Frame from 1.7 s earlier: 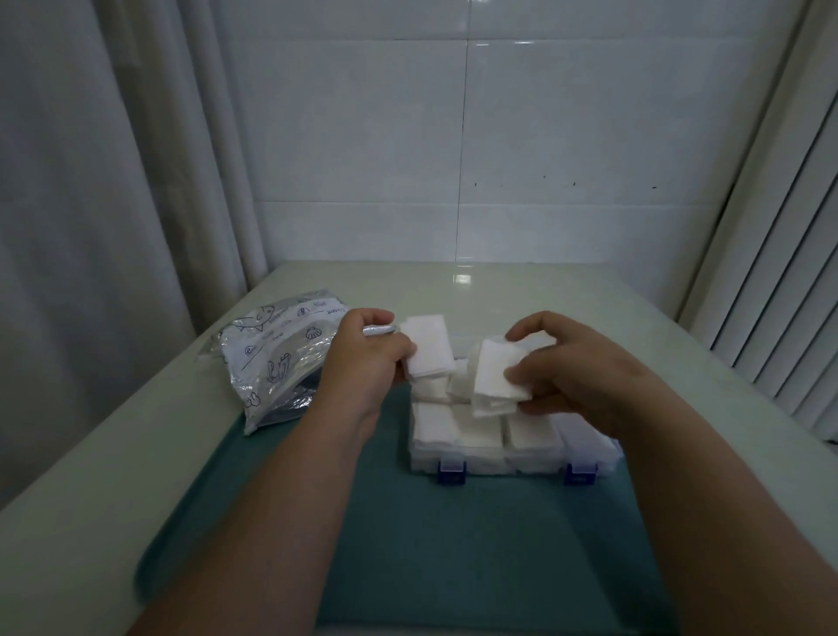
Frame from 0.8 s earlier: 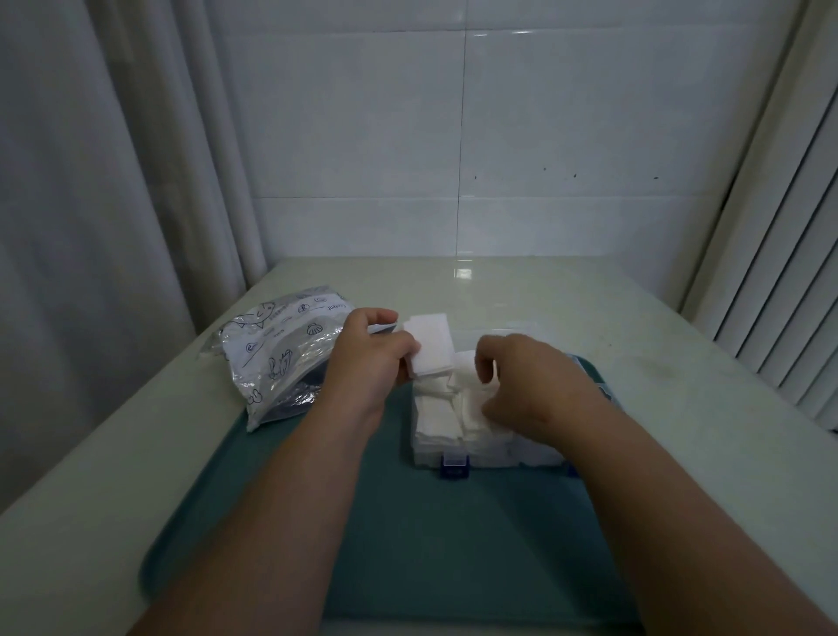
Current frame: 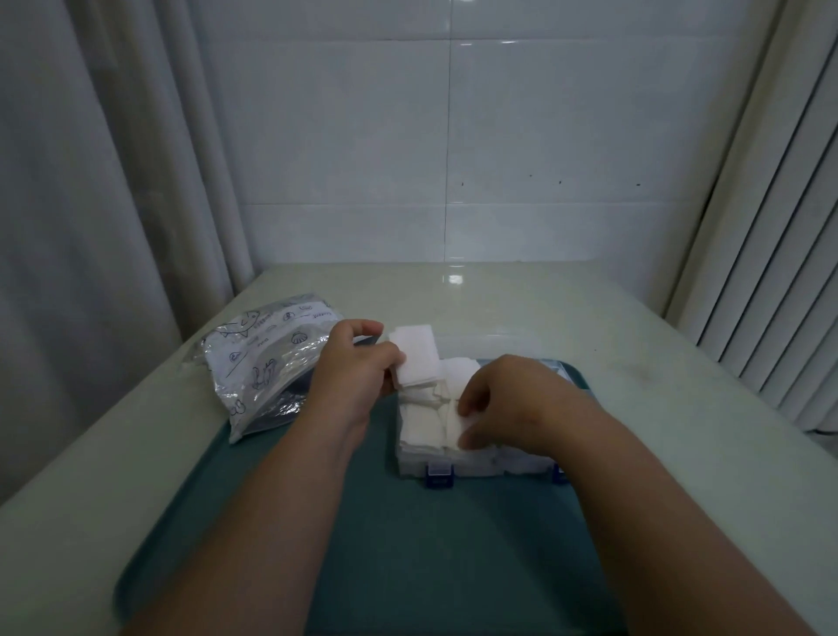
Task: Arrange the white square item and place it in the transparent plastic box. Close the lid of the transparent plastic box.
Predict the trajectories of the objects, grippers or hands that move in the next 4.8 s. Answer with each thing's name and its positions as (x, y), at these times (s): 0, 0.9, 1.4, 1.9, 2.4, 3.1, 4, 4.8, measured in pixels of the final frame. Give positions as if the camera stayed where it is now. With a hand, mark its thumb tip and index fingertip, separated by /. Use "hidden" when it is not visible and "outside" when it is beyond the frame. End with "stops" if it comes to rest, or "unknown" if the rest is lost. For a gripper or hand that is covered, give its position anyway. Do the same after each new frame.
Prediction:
stack of white square pads: (460, 426) (460, 416) (429, 404) stops
stack of white square pads: (415, 355) (425, 331) (420, 344) (486, 334) (550, 359) (549, 381) (512, 373) (512, 373)
transparent plastic box with blue latches: (491, 428) (491, 428) (491, 428) (491, 428) (491, 428) (491, 428) (491, 428) (464, 421)
left hand: (398, 354)/(386, 327) (401, 339)/(387, 312) (400, 343)/(387, 316) (472, 328)/(454, 294) (522, 358)/(530, 349) (532, 381)/(511, 366) (376, 357)/(399, 355) (371, 348)/(377, 348)
right hand: (457, 440)/(450, 410) (454, 418)/(445, 400) (463, 388)/(466, 378) (517, 311)/(521, 323) (544, 357)/(542, 353) (549, 383)/(545, 379) (553, 368)/(534, 359) (539, 353)/(531, 350)

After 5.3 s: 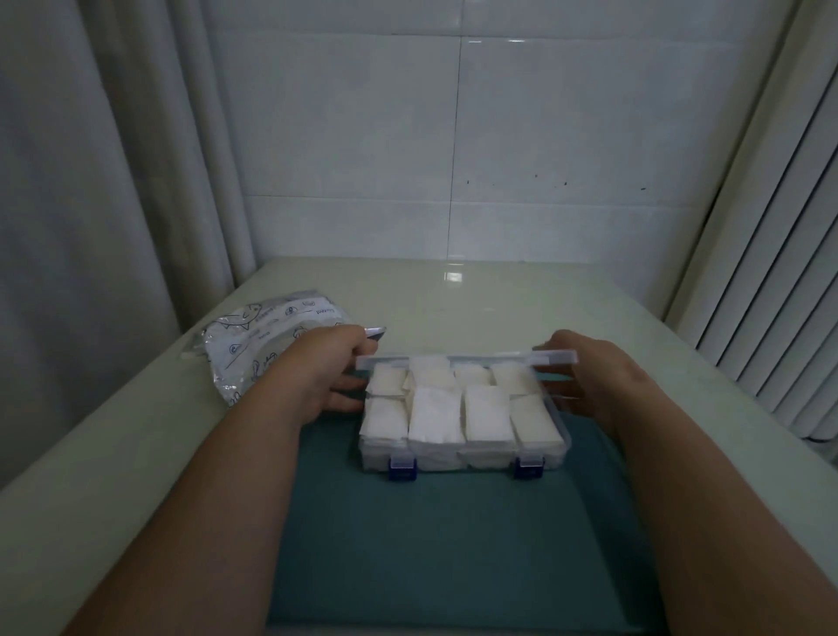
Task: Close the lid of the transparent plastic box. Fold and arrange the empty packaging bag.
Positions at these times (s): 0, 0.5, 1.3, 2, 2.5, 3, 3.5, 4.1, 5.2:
transparent plastic box with blue latches: (462, 413) (465, 406) (467, 401) (463, 391) (464, 392) (465, 391) (463, 392) (466, 390) (491, 396)
left hand: (369, 352)/(382, 350) (397, 405)/(404, 354) (404, 405)/(409, 365) (430, 428)/(418, 365) (432, 405)/(411, 372) (426, 384)/(422, 380) (421, 415)/(419, 370) (411, 389)/(399, 355) (372, 355)/(353, 340)
right hand: (537, 358)/(533, 370) (518, 390)/(528, 376) (514, 412)/(530, 370) (484, 434)/(502, 359) (495, 420)/(501, 376) (495, 418)/(496, 360) (500, 420)/(499, 364) (466, 368)/(473, 332) (494, 352)/(488, 353)

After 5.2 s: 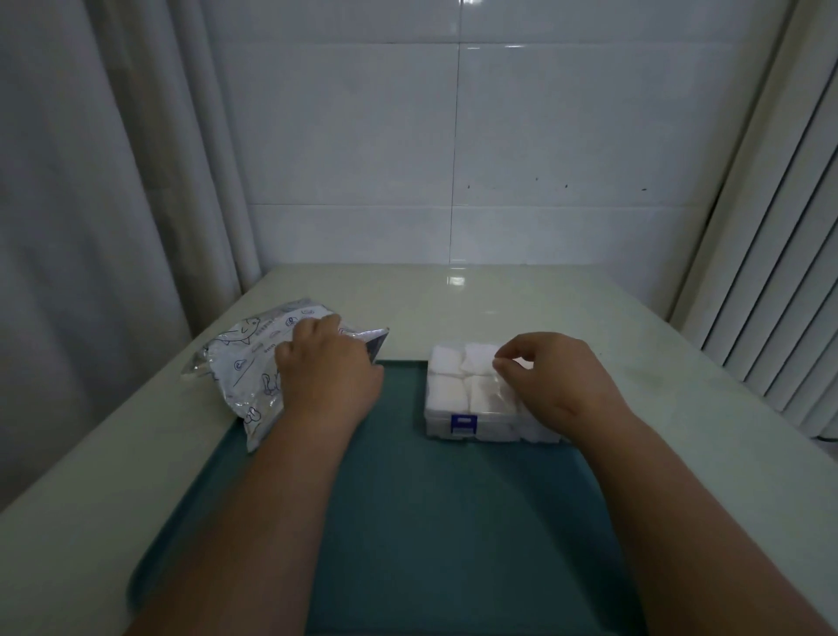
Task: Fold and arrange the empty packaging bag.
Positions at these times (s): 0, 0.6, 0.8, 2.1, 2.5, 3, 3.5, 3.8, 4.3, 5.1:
silver foil packaging bag: (268, 361) (441, 309) (457, 329) (429, 323) (444, 320) (449, 333) (446, 340) (462, 331) (467, 323) (424, 328)
left hand: (377, 360)/(357, 346) (423, 366)/(456, 333) (418, 368)/(441, 342) (336, 289)/(353, 306) (382, 327)/(391, 304) (370, 366)/(382, 291) (375, 366)/(376, 286) (395, 356)/(406, 297) (380, 379)/(406, 296) (350, 359)/(353, 305)
right hand: (499, 356)/(493, 357) (499, 344)/(511, 273) (503, 338)/(496, 323) (519, 324)/(523, 320) (546, 333)/(522, 308) (542, 350)/(527, 296) (529, 368)/(514, 304) (550, 359)/(536, 287) (551, 356)/(546, 284) (525, 348)/(513, 332)

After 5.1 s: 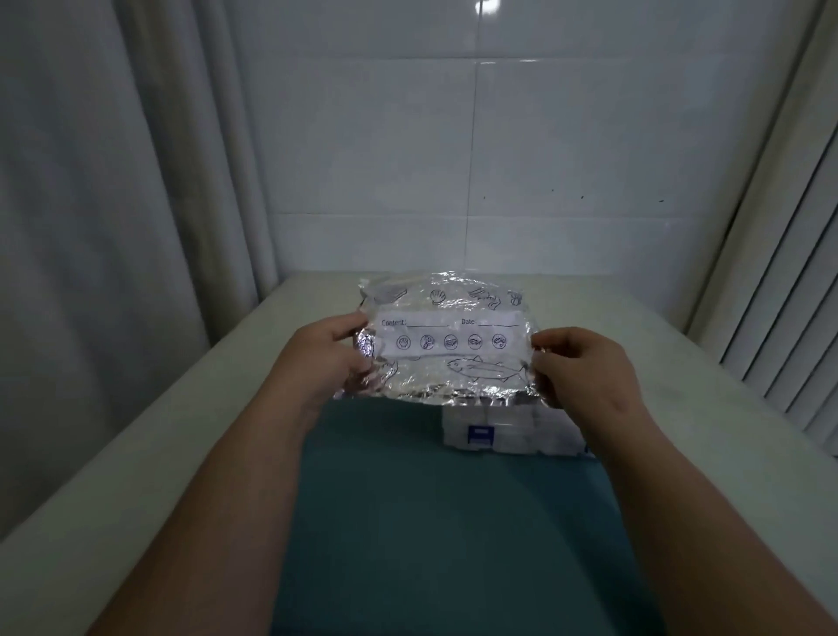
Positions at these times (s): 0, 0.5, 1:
silver foil packaging bag: (445, 341) (353, 355) (351, 378)
left hand: (368, 368)/(372, 315) (280, 359)/(289, 318) (286, 374)/(293, 338)
right hand: (541, 361)/(529, 345) (427, 370)/(420, 351) (398, 395)/(398, 383)

